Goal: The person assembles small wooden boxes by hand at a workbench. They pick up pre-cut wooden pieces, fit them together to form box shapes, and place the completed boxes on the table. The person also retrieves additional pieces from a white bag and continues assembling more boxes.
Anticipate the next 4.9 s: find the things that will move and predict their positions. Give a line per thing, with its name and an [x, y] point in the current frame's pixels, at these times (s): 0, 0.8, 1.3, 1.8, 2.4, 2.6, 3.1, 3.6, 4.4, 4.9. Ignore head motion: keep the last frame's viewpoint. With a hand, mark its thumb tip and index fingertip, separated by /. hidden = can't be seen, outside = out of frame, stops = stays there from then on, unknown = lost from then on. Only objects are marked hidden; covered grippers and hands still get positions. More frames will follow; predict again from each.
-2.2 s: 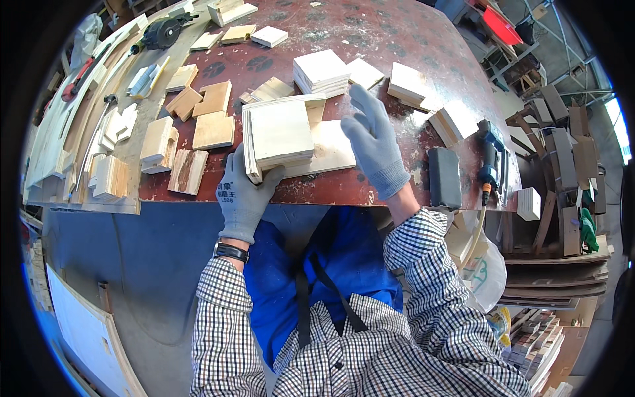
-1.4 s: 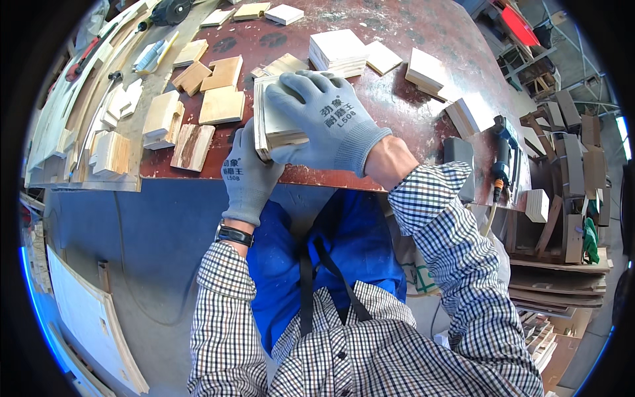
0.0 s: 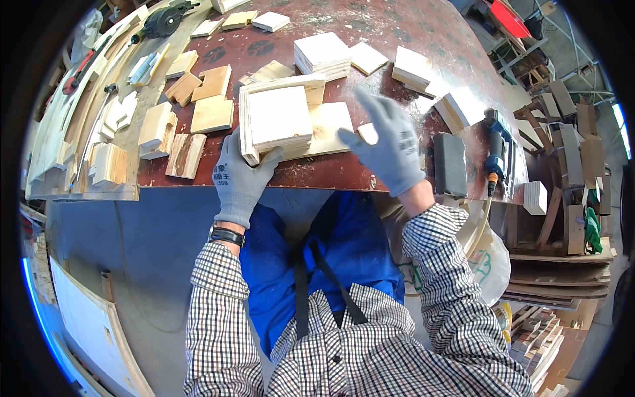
stack of plywood squares: [279, 117] [310, 123] [418, 129] [371, 130] [298, 121] [286, 120] [286, 120] [288, 119] [323, 114] [286, 118]
right hand: [343, 133]/[361, 90] [316, 157]/[321, 113] [420, 164]/[393, 150] [386, 153]/[358, 154] [320, 151]/[312, 132] [307, 142]/[313, 138] [309, 136]/[327, 118] [294, 156]/[326, 101] [345, 118]/[345, 115] [297, 133]/[317, 134]

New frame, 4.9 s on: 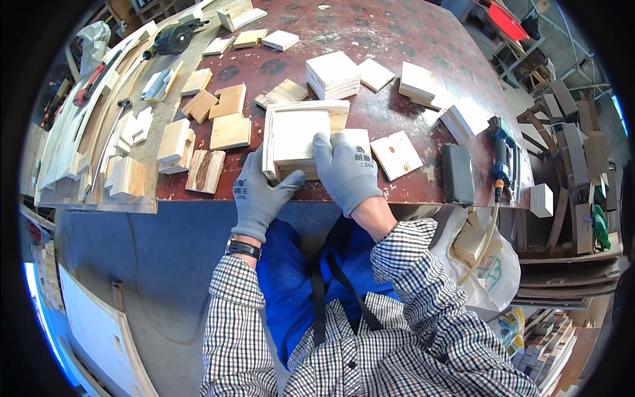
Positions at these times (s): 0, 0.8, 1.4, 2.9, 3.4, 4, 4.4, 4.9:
knotted plywood square: [396, 155] [396, 155] [396, 155] [397, 175] [402, 176] [311, 125] [300, 128] [299, 129]
plain plywood square: [419, 78] [419, 78] [415, 108] [401, 150] stops
right hand: [312, 151]/[330, 150] [306, 156]/[333, 129] [421, 126]/[424, 116] [396, 198]/[411, 150] [424, 185]/[404, 162] [302, 161]/[338, 123] [304, 160]/[320, 125] [307, 154]/[309, 128]

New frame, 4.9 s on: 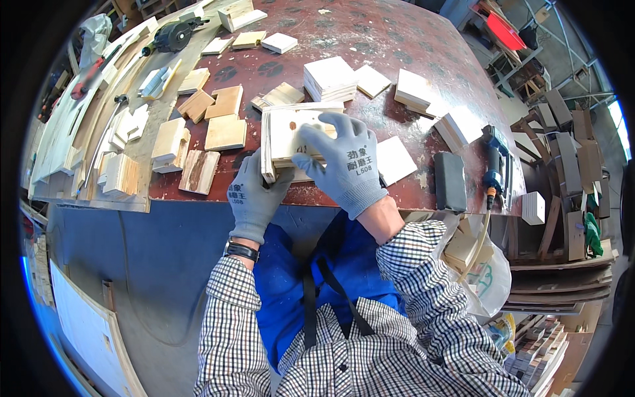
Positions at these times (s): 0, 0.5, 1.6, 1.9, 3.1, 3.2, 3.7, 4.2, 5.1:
knotted plywood square: [296, 133] [292, 134] [283, 134] [346, 118] [412, 155] stops
stack of plywood squares: hidden hidden hidden [342, 138] [409, 174] stops
left hand: [292, 173]/[271, 151] [286, 174]/[271, 155] [270, 168]/[255, 160] [274, 169]/[256, 161] [282, 168]/[263, 160] stops
right hand: [302, 159]/[306, 133] [292, 167]/[287, 140] [287, 160]/[279, 131] [344, 155]/[358, 114] [324, 172]/[336, 144] [310, 173]/[318, 142] [305, 170]/[308, 142] [302, 171]/[319, 133] [302, 170]/[325, 135]

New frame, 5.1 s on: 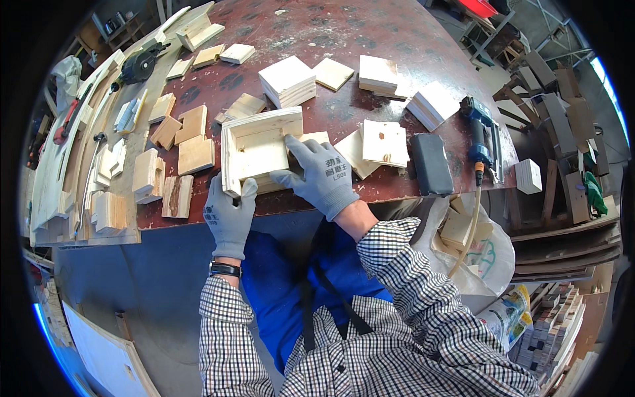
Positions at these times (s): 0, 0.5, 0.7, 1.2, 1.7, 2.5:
right hand: [273, 177]/[291, 138] [274, 179]/[290, 138] [273, 179]/[291, 138] [273, 176]/[291, 137] [277, 178]/[291, 137] [352, 82]/[379, 72]

